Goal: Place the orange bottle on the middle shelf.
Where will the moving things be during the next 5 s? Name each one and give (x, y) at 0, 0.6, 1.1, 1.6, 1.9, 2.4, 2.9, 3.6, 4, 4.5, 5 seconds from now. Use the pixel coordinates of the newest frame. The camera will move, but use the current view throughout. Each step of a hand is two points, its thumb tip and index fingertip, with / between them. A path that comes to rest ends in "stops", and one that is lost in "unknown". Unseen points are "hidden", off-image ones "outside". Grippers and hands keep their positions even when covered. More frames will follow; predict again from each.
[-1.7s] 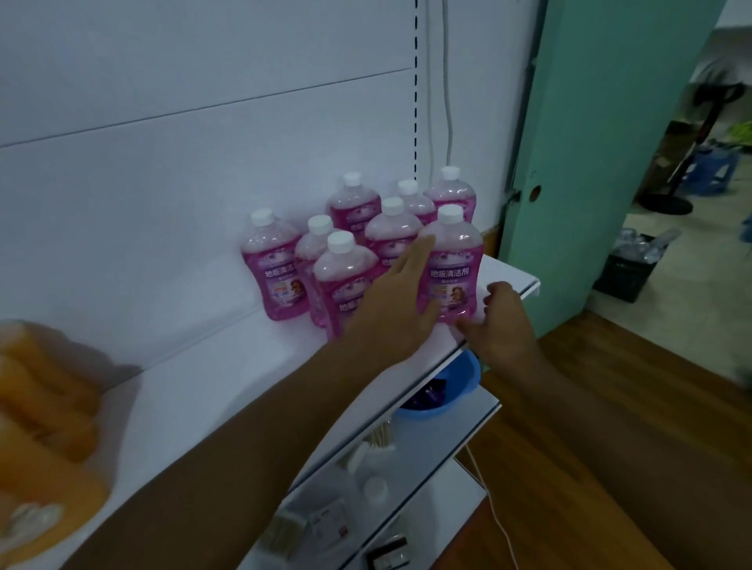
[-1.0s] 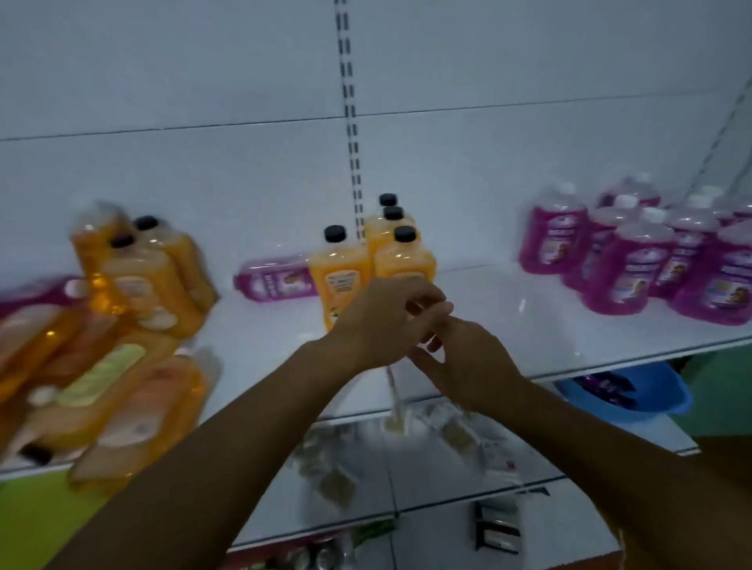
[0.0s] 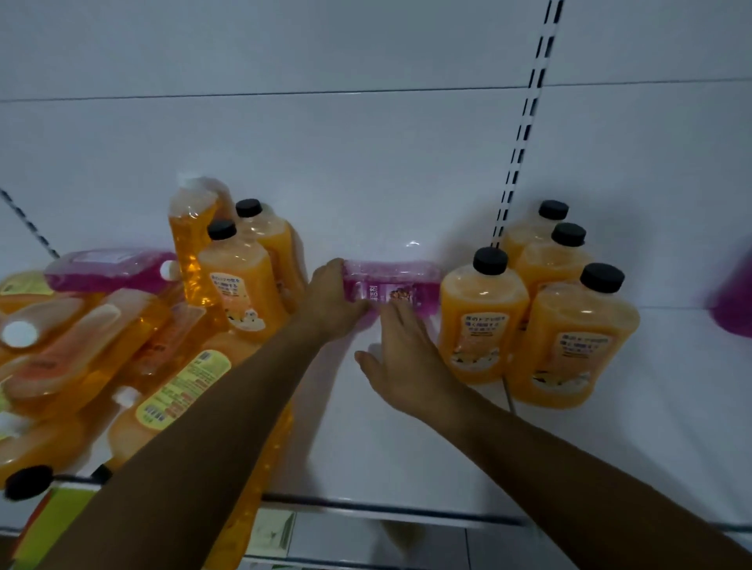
pink bottle with white cap: (390, 288) (384, 294) (322, 334) (459, 466) outside outside outside outside hidden hidden hidden
orange bottle with white cap: (253, 488) (253, 488) (253, 488) (253, 488) (253, 488) (253, 488) (253, 488) (253, 488) (253, 488) (228, 478) (226, 480)
left hand: (382, 296)/(364, 273) (342, 295)/(328, 281) (317, 244)/(310, 229) (491, 380)/(498, 278) outside outside outside outside (216, 402)/(219, 375) (187, 476)/(174, 456) (205, 490)/(206, 473)
right hand: (356, 347)/(370, 304) (381, 320)/(384, 268) (304, 355)/(346, 292) (431, 462)/(471, 388) (745, 569)/outside outside outside outside (258, 487)/(279, 444) (238, 404)/(265, 401) (226, 415)/(245, 396)

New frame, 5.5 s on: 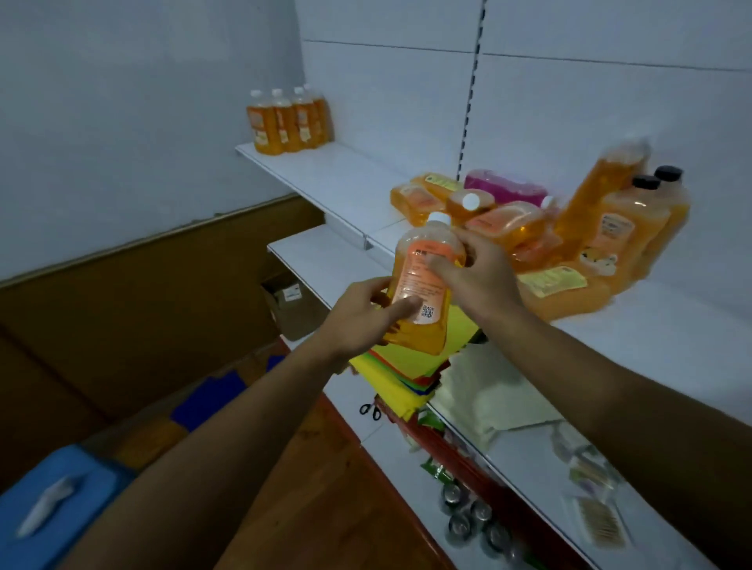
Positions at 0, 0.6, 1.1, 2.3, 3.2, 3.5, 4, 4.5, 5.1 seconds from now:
orange bottle with white cap: (423, 286) (260, 208) (273, 148) (289, 110) stops
orange bottle with white cap: (416, 202) (416, 202) (416, 202) (416, 202) (407, 201) (384, 187) (306, 142) (275, 134) (290, 133)
left hand: (422, 293)/(413, 288) (262, 223)/(262, 210) (276, 160)/(272, 149) (310, 154)/(310, 150) (399, 212)/(421, 185) (369, 191)/(386, 169) (307, 159)/(308, 151) (276, 151)/(271, 138) (287, 149)/(287, 147)
right hand: (428, 253)/(436, 236) (249, 187)/(274, 162) (263, 136)/(279, 112) (314, 146)/(335, 123) (396, 209)/(420, 182) (387, 199)/(407, 176) (305, 134)/(319, 118) (273, 123)/(279, 106) (284, 120)/(295, 107)

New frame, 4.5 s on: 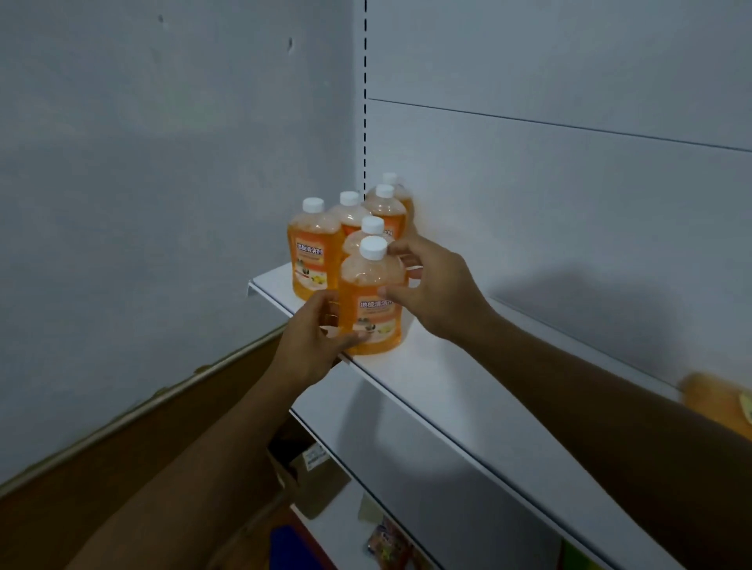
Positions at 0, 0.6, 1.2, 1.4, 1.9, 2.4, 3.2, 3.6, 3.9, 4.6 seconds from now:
orange bottle with white cap: (371, 300) (387, 282) (387, 283) (391, 283) (397, 287) hidden hidden hidden hidden hidden
orange bottle with black cap: (723, 403) (723, 403) (723, 403) (723, 403) (723, 403) outside (716, 409) stops
left hand: (367, 328)/(351, 298) (374, 308)/(364, 295) (378, 324)/(367, 303) (389, 329)/(377, 310) (626, 401)/(607, 351) outside outside outside outside unknown
right hand: (378, 285)/(385, 245) (385, 266)/(402, 236) (384, 279)/(404, 240) (386, 290)/(418, 229) (663, 379)/(708, 333) outside outside outside unknown

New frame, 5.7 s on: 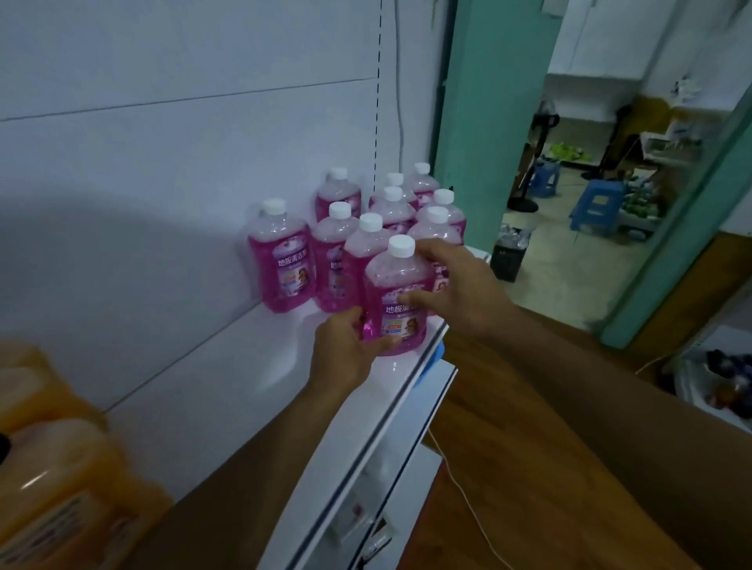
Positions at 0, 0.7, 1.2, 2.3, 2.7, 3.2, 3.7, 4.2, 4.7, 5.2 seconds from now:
pink bottle with white cap: (397, 300) (428, 288) hidden hidden hidden hidden hidden hidden hidden hidden
left hand: (398, 342)/(384, 320) (350, 417)/(317, 401) outside unknown
right hand: (398, 294)/(407, 246) (320, 336)/(326, 254) unknown

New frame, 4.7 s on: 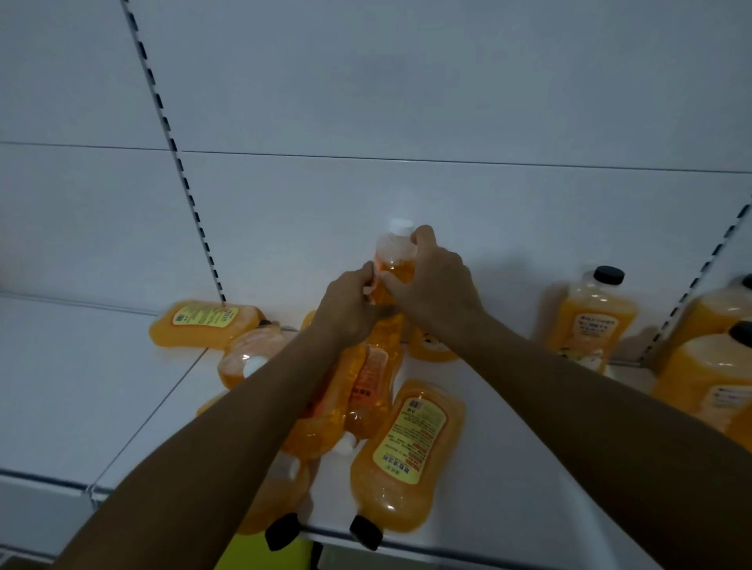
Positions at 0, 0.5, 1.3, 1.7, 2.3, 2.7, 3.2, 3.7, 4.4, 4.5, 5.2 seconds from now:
orange bottle with white cap: (394, 276) (232, 253) outside outside outside stops
orange bottle with white cap: (253, 355) (253, 355) (253, 355) (253, 355) (253, 355) (253, 355) (253, 367) (263, 357) (86, 324) (26, 328) outside
left hand: (400, 301)/(392, 277) (240, 280)/(191, 216) outside outside outside (21, 377)/(33, 355) (215, 395)/(229, 337) (247, 376)/(251, 325) (55, 342)/(67, 318) outside/(6, 319) outside
right hand: (382, 265)/(408, 236) (204, 218)/(245, 164) outside outside outside outside/(47, 278) (233, 370)/(271, 315) (260, 382)/(256, 324) (33, 321)/(45, 252) outside outside

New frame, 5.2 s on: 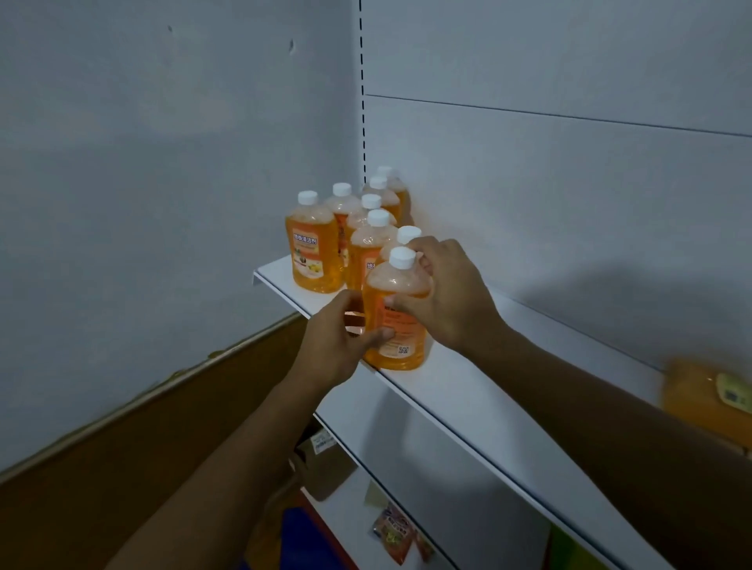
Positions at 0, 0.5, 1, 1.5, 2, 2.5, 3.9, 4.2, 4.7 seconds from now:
orange bottle with black cap: (711, 400) (711, 400) (711, 400) (711, 400) outside outside hidden hidden hidden
orange bottle with white cap: (396, 313) (433, 292) (438, 288) (444, 296) (444, 296) (444, 296) hidden hidden hidden
left hand: (391, 324)/(374, 296) (427, 306)/(411, 276) (429, 312)/(405, 294) (665, 413)/(649, 360) (714, 438)/(717, 367) outside unknown
right hand: (381, 296)/(407, 239) (422, 277)/(447, 233) (430, 283)/(454, 240) (746, 403)/outside outside outside unknown

